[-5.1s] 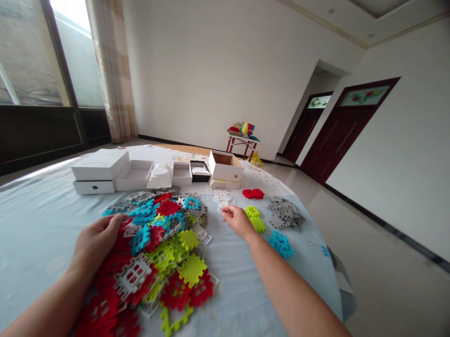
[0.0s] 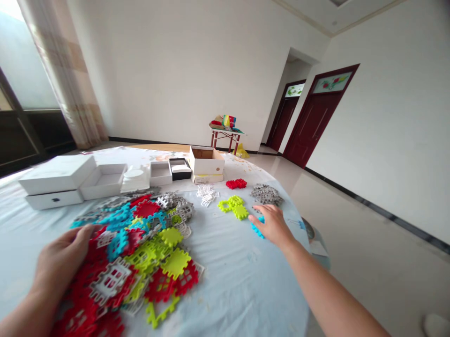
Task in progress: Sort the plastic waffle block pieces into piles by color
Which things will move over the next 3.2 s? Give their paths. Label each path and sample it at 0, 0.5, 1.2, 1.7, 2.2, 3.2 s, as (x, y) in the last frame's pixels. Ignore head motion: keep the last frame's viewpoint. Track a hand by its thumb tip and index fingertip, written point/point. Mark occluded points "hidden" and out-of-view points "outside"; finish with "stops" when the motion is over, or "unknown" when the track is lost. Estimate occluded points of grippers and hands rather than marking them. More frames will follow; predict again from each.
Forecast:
small solid green waffle piece: (171, 238) (171, 238) (171, 238) (180, 247) (224, 203) (233, 201)
right hand: (251, 218)/(252, 209) (187, 235)/(181, 224) (174, 234)/(172, 226) (177, 264)/(176, 239) (222, 205)/(226, 196) (187, 222)/(187, 209)

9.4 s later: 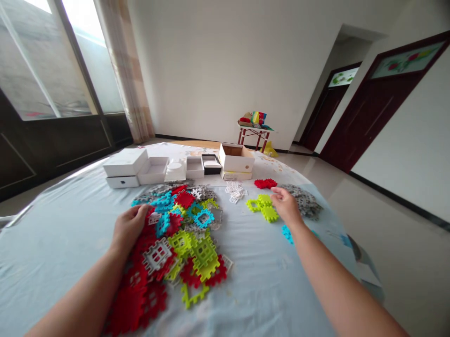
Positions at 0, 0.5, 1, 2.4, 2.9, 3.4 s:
solid red waffle piece: hidden hidden hidden (213, 207) (259, 181) (258, 181)
green open waffle frame: (195, 293) (198, 292) (201, 292) (199, 279) stops
heap of mixed-color waffle pieces: (172, 245) (176, 244) (181, 232) stops
right hand: (271, 195)/(271, 189) outside/(109, 321) (158, 301)/(155, 272) (211, 215)/(215, 200) (257, 184)/(261, 178) (247, 183)/(248, 178)

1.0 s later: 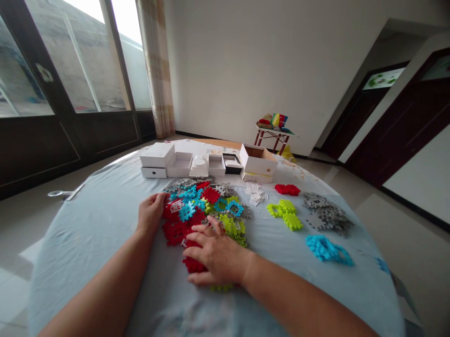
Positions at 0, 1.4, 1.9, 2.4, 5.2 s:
solid red waffle piece: hidden (237, 205) (282, 184) (282, 184) hidden
green open waffle frame: (221, 286) (230, 260) stops
right hand: (188, 286)/(185, 258) (235, 213)/(239, 199) (280, 188)/(284, 182) (270, 186)/(271, 180) (280, 181)/(278, 179)

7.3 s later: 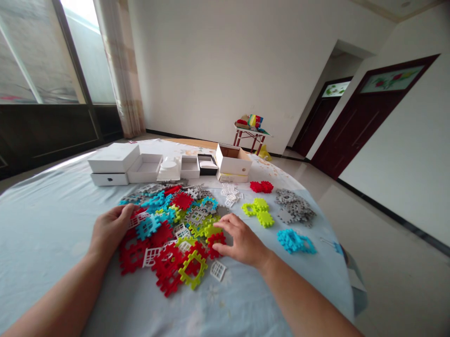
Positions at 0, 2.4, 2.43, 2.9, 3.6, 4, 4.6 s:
solid green square waffle piece: hidden (216, 236) (216, 236) (216, 236) (216, 236) (217, 237) (250, 207)
green open waffle frame: (193, 269) (193, 270) (194, 269) (248, 211) (250, 209) (250, 208) hidden
right hand: (216, 249)/(214, 226) (198, 270)/(194, 253) (200, 267)/(194, 254) (250, 210)/(247, 203) (243, 210)/(240, 205) (210, 247)/(219, 221) (244, 211)/(249, 199)

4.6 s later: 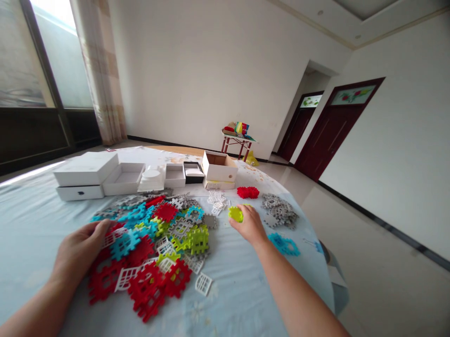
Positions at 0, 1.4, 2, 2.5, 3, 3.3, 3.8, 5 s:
green waffle window piece: hidden (206, 249) (210, 250) (248, 213) (250, 225) (250, 225) (250, 225) hidden
green waffle piece: hidden hidden hidden hidden hidden (195, 237) (193, 239) (238, 214)
right hand: (231, 219)/(235, 207) (210, 241)/(206, 236) (206, 263)/(207, 234) (245, 214)/(250, 200) (243, 209)/(246, 198) (210, 235)/(207, 224) (192, 250)/(191, 245) (245, 208)/(243, 210)

